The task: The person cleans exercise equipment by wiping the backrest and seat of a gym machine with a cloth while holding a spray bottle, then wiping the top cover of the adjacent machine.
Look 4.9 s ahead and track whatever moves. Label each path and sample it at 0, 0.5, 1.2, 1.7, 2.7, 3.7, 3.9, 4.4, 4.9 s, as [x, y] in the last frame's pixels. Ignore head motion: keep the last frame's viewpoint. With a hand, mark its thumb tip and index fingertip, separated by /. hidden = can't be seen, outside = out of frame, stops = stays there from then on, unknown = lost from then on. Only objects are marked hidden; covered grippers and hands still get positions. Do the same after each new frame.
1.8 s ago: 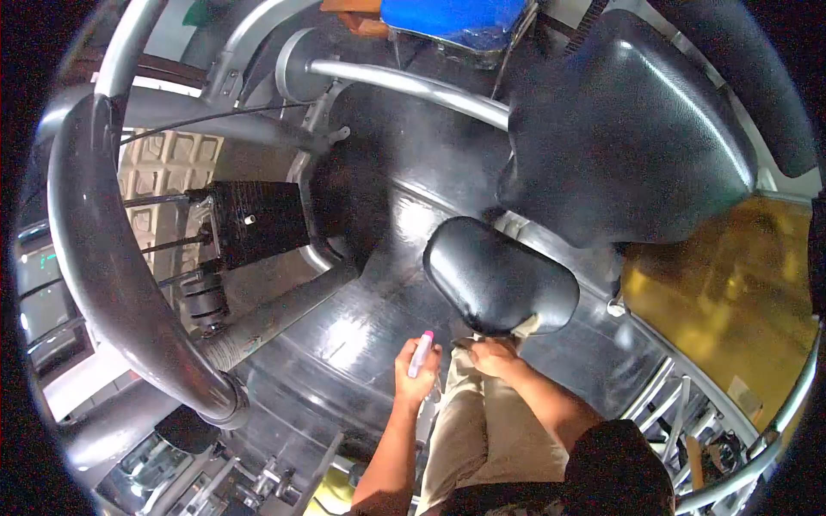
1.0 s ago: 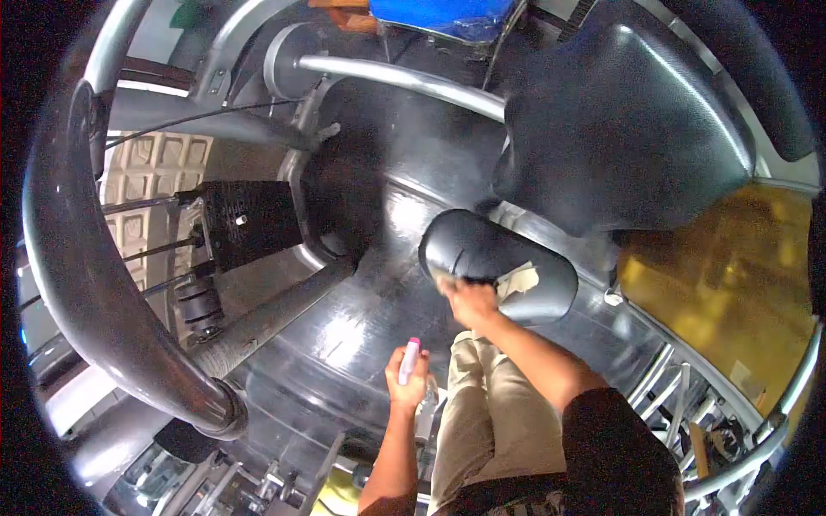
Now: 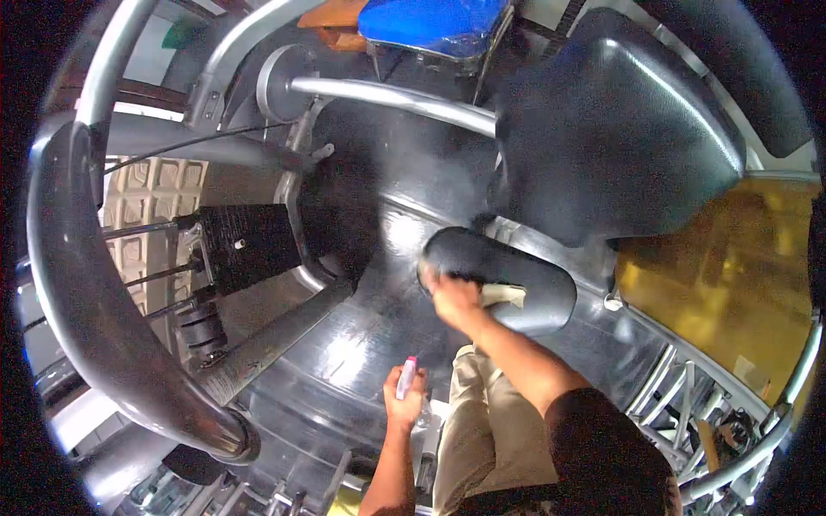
spray bottle with pink nozzle: [407, 378] [408, 354] [400, 370] [402, 372] [398, 413] outside hidden hidden hidden
beige cloth: [488, 294] [484, 268] [474, 285] [473, 283] [467, 338] outside outside outside hidden
left hand: [421, 370]/[417, 374] [420, 346]/[416, 347] [415, 364]/[408, 365] [417, 367]/[412, 366] [417, 406]/[410, 406] outside unknown
right hand: [440, 289]/[440, 278] [487, 283]/[488, 270] [421, 318]/[422, 312] [421, 306]/[425, 303] [467, 349]/[466, 342] outside outside outside unknown

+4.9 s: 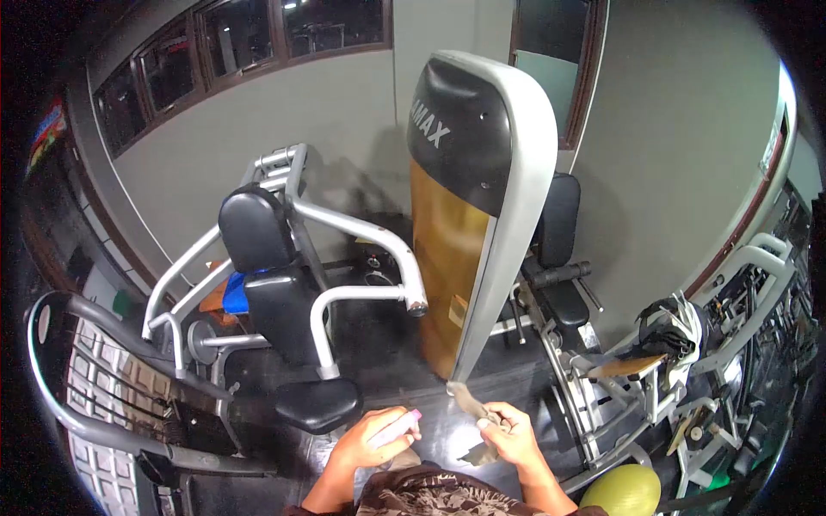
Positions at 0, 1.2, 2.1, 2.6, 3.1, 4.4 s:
spray bottle with pink nozzle: [394, 430] [409, 250] [408, 249] [394, 255] [399, 256] [388, 257]
beige cloth: [475, 410] [526, 274] [501, 129] [492, 155] [485, 160] [496, 103]
left hand: [411, 439]/[419, 425] [436, 242]/[434, 239] [427, 243]/[429, 244] [402, 243]/[408, 249] [402, 244]/[411, 250] [392, 253]/[400, 257]
right hand: [478, 424]/[477, 410] [533, 276]/[552, 251] [515, 150]/[510, 112] [498, 169]/[506, 162] [499, 181]/[492, 158] [507, 123]/[503, 107]

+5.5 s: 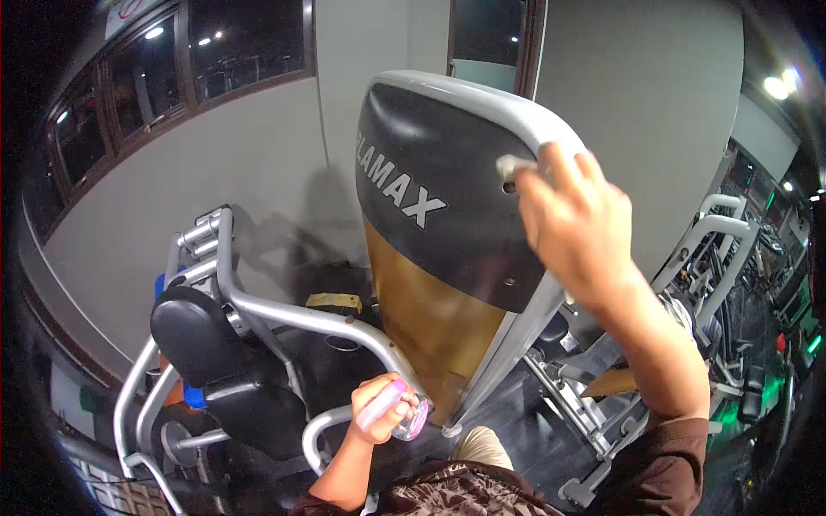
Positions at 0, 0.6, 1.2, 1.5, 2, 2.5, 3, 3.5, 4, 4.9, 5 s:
spray bottle with pink nozzle: [388, 406] [385, 407] [384, 410] [384, 411] [380, 426] [375, 420] [374, 420] [375, 418] [372, 418] [368, 414] [364, 413]
beige cloth: [514, 169] [500, 167] [465, 190] [487, 141] [464, 291] [477, 252] [455, 234] [449, 225] [540, 253] [463, 285] [416, 203]
left hand: [406, 404]/[408, 401] [407, 406]/[407, 401] [408, 409]/[405, 401] [408, 410]/[404, 403] [400, 427]/[398, 414] [396, 417]/[394, 405] [396, 415]/[394, 403] [396, 412]/[393, 401] [394, 411]/[389, 403] [390, 408]/[386, 399] [386, 403]/[382, 396]
right hand: [527, 205]/[528, 194] [516, 199]/[516, 182] [485, 213]/[479, 206] [510, 158]/[509, 151] [486, 324]/[489, 309] [494, 280]/[497, 262] [476, 272]/[480, 254] [474, 264]/[471, 246] [449, 239]/[452, 224] [431, 214]/[436, 205] [430, 232]/[434, 221]

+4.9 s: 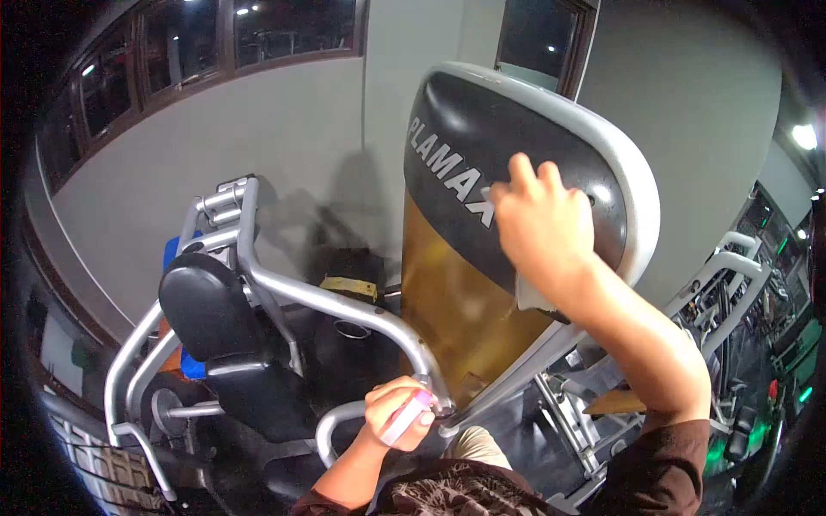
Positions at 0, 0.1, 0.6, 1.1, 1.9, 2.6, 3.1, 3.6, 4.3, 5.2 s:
spray bottle with pink nozzle: [408, 415] [404, 413] [399, 407] [397, 403] [401, 403] [394, 404] [394, 406] [394, 408] [401, 408] [407, 407]
beige cloth: [529, 292] [492, 202] [535, 292] [514, 299] [501, 286] [508, 282] [522, 277] [525, 316] [591, 259] [579, 308]
left hand: [434, 410]/[428, 400] [431, 405]/[424, 397] [423, 397]/[416, 390] stops
right hand: [508, 216]/[512, 207] [503, 233]/[507, 223] [523, 217]/[526, 209] [488, 225]/[492, 215] [510, 319]/[512, 304] [525, 310]/[532, 291] [542, 301]/[542, 281] [542, 338]/[542, 317] [608, 284]/[608, 262] [588, 321]/[588, 307]

